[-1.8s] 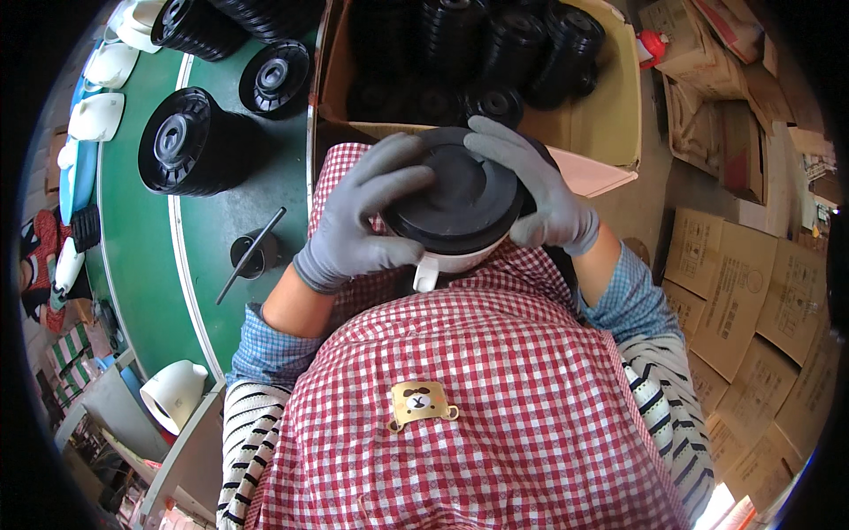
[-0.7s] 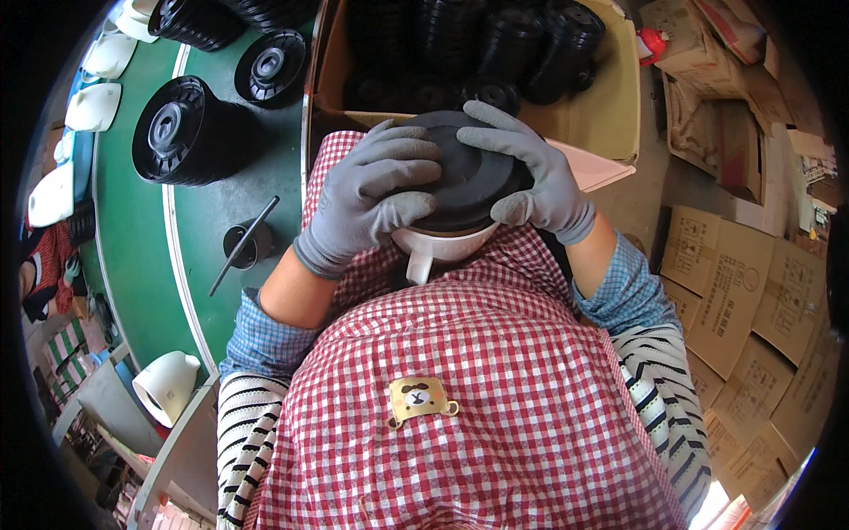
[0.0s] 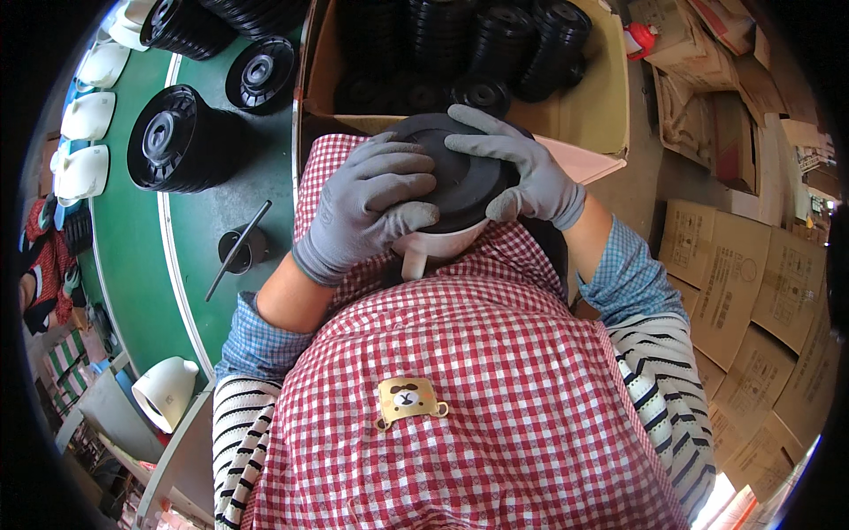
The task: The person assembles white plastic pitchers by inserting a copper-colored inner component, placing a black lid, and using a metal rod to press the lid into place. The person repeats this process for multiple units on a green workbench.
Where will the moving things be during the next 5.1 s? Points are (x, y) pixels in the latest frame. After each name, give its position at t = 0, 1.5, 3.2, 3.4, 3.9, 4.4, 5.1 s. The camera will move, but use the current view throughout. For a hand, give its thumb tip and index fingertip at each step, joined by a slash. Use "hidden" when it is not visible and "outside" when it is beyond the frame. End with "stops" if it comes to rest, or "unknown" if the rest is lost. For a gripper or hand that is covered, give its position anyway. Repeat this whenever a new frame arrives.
white plastic pitcher: (442, 240) (427, 227) (423, 208) (432, 203) (419, 208) (434, 223) (405, 168)
black round lid: (444, 172) (429, 184) (423, 202) (432, 197) (419, 202) (427, 168) hidden
left hand: (434, 225)/(429, 187) (436, 117)/(448, 111) (442, 135)/(450, 116) (469, 134)/(451, 126) (456, 147)/(444, 141) (397, 220)/(415, 149) (311, 193)/(321, 145)
right hand: (495, 229)/(453, 146) (447, 211)/(396, 116) (455, 232)/(391, 184) (396, 265)/(357, 227) (420, 262)/(367, 233) (519, 135)/(520, 83) (543, 291)/(551, 157)

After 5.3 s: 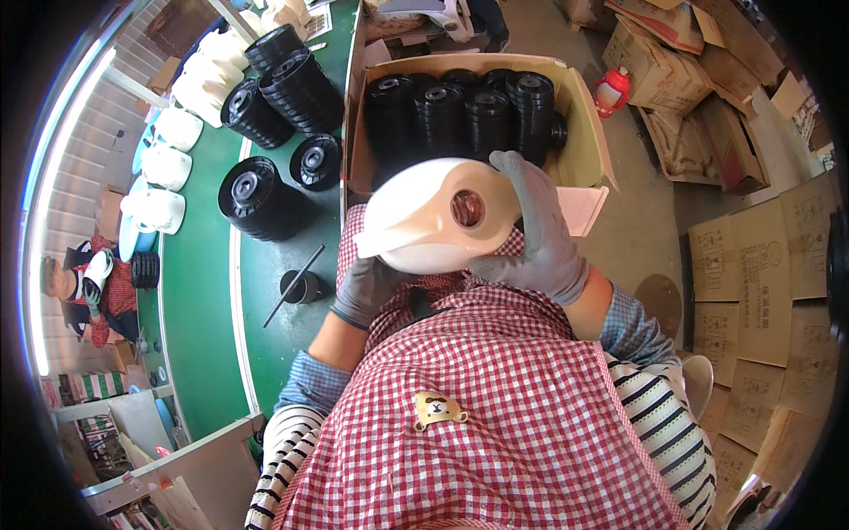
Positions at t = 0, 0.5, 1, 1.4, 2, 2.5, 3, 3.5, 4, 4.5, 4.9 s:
white plastic pitcher: (438, 216) (449, 237) (440, 247) (441, 244) (436, 245) (449, 272) (454, 267) (449, 272) (451, 254) (448, 250) (446, 257)
left hand: (361, 243)/(392, 220) (402, 244)/(425, 235) (431, 297)/(438, 248) (430, 286)/(430, 243) (413, 263)/(429, 200) (450, 261)/(433, 228) (454, 250)/(440, 217) (448, 251)/(441, 221) (450, 232)/(445, 209) (426, 240)/(431, 210) (471, 210)/(458, 204)
right hand: (472, 276)/(502, 160) (465, 292)/(496, 184) (464, 293)/(455, 240) (468, 282)/(452, 237) (463, 225)/(469, 161) (456, 247)/(446, 209) (461, 246)/(450, 198) (458, 244)/(457, 208) (461, 232)/(453, 196) (478, 218)/(469, 181) (478, 209)/(471, 177)

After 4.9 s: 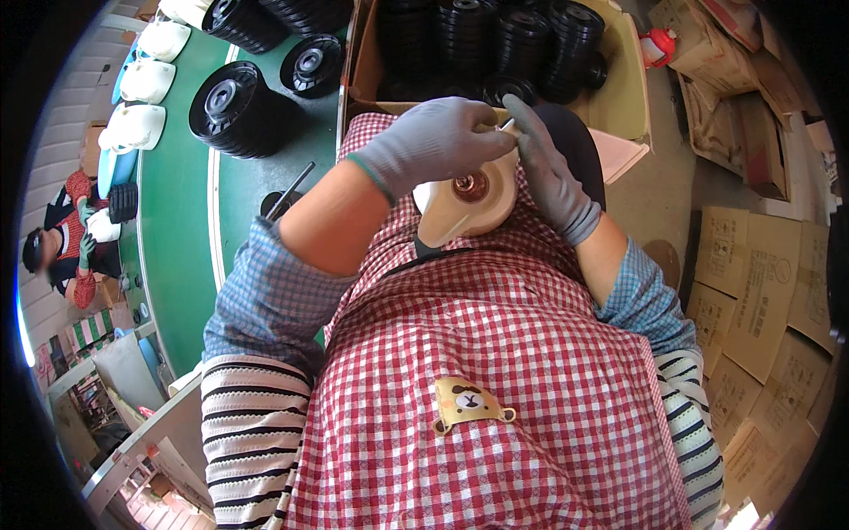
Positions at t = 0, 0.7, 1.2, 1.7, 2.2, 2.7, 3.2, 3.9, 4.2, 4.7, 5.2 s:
white plastic pitcher: (468, 193) (487, 153) (462, 203) (461, 193) (450, 188) (462, 172) stops
black round lid: hidden (496, 76) (455, 162) (458, 173) (461, 133) (460, 117) stops
metal rod tool with cylindrical socket: (280, 205) (280, 205) (280, 205) (280, 205) (280, 205) (293, 171) (470, 98) (478, 121) (483, 128) (473, 101) (398, 79)
left hand: (508, 141)/(489, 129) (448, 220)/(442, 163) (481, 133)/(502, 121) (457, 144)/(473, 120) (417, 219)/(405, 170) (279, 198)/(275, 185) (428, 80)/(444, 70) (458, 96)/(465, 87) (433, 107)/(437, 94) (491, 96)/(518, 112) (343, 147)/(377, 157)
right hand: (515, 140)/(509, 100) (520, 121)/(514, 92) (448, 150)/(455, 94) (455, 149)/(445, 96) (480, 176)/(482, 131) (468, 78)/(449, 28) (502, 95)/(493, 85) (505, 125)/(500, 106) (526, 128)/(492, 91) (439, 59)/(408, 38) (472, 44)/outside

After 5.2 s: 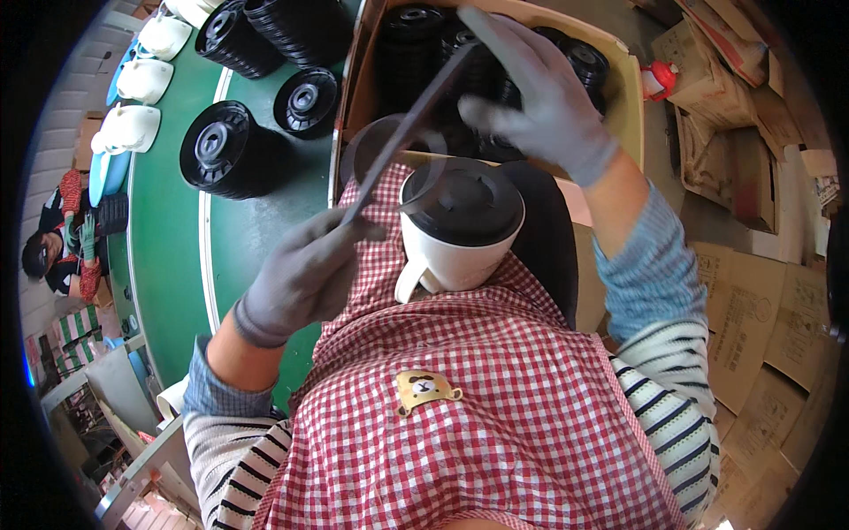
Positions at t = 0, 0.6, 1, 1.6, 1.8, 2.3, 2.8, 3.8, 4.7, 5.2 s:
white plastic pitcher: (459, 254) (447, 204) (418, 232) (443, 281) (450, 273) (449, 283) (438, 288) (453, 264) (437, 268) (438, 258)
metal rod tool with cylindrical socket: (395, 156) (270, 256) (265, 269) stops
left hand: (340, 235)/(372, 241) (265, 294)/(263, 290) (392, 305)/(353, 190) (437, 265)/(435, 201) (447, 260)/(438, 206) (457, 259)/(436, 220) (424, 316)/(414, 242) (441, 309)/(438, 253) (429, 315)/(403, 236) (430, 304)/(404, 225)
right hand: (475, 120)/(474, 37) (488, 138)/(487, 131) (465, 197)/(463, 165) (456, 248)/(450, 205) (457, 248)/(455, 210) (456, 246)/(458, 214) (486, 312)/(465, 225) (486, 285)/(493, 175) (482, 299)/(445, 258) (479, 290)/(465, 257)

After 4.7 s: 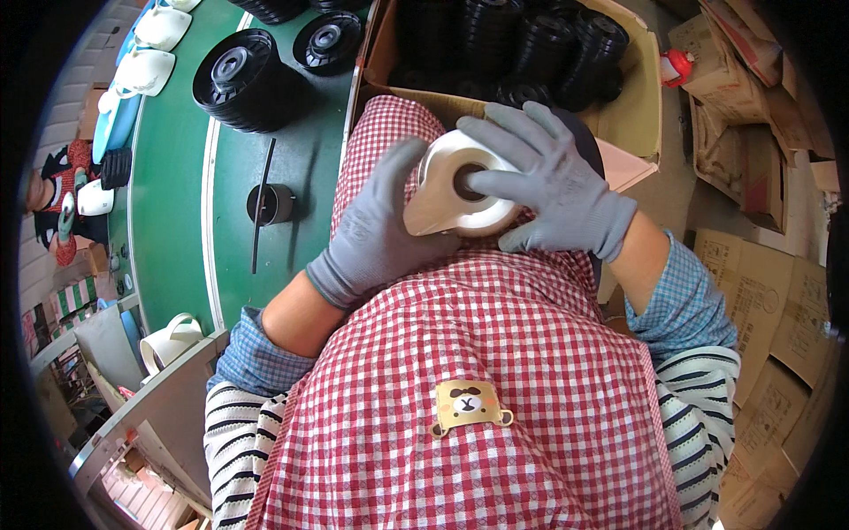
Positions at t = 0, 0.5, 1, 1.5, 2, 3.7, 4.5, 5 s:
white plastic pitcher: (462, 185) (461, 175) (478, 175) (518, 117) (487, 196) (480, 153) (474, 175) (472, 162)
black round lid: hidden hidden hidden (564, 65) (495, 141) (471, 159) (527, 169) hidden
left hand: (447, 245)/(427, 152) (450, 233)/(427, 145) (480, 166)/(449, 82) (440, 186)/(445, 129) (486, 111)/(502, 106) (503, 126)/(510, 125) (385, 143)/(399, 161) (421, 231)/(424, 188)
right hand: (505, 232)/(470, 179) (502, 223)/(489, 184) (508, 198)/(522, 92) (585, 105)/(575, 68) (524, 182)/(510, 94) (492, 207)/(432, 156) (535, 132)/(518, 97) (555, 227)/(558, 111)

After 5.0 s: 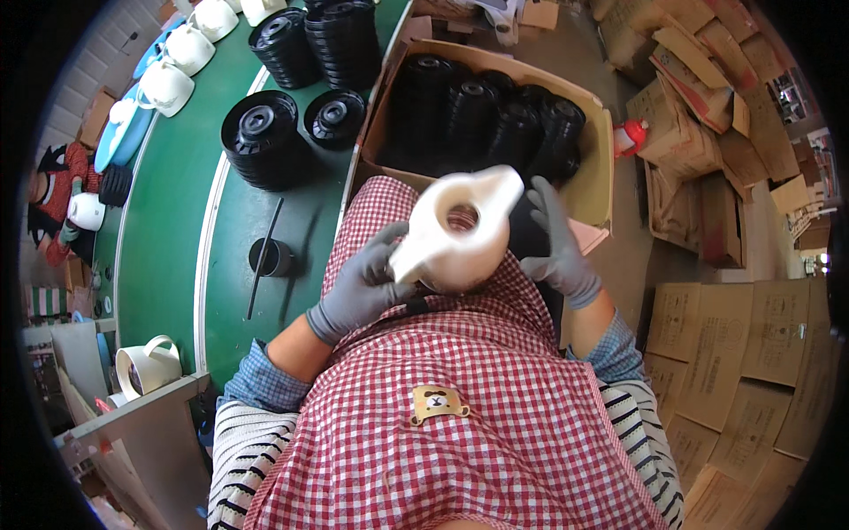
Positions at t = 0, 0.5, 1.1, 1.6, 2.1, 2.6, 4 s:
white plastic pitcher: (459, 231) (454, 249) (441, 248) (217, 188) (200, 88) stops
white plastic pitcher: (149, 366) (149, 366) (149, 366) (149, 366) (149, 366) (149, 366) (287, 215)
left hand: (413, 288)/(415, 254) (417, 312)/(410, 290) (411, 306)/(404, 288) (159, 276)/(174, 222) (205, 85)/(198, 91) (144, 312)/(116, 315) (304, 252)/(326, 223)
right hand: (522, 281)/(522, 191) (478, 300)/(482, 204) (465, 298)/(466, 265) (505, 170)/(496, 137) (496, 228)/(489, 213) (470, 194)/(457, 181) (338, 105)/(312, 123)

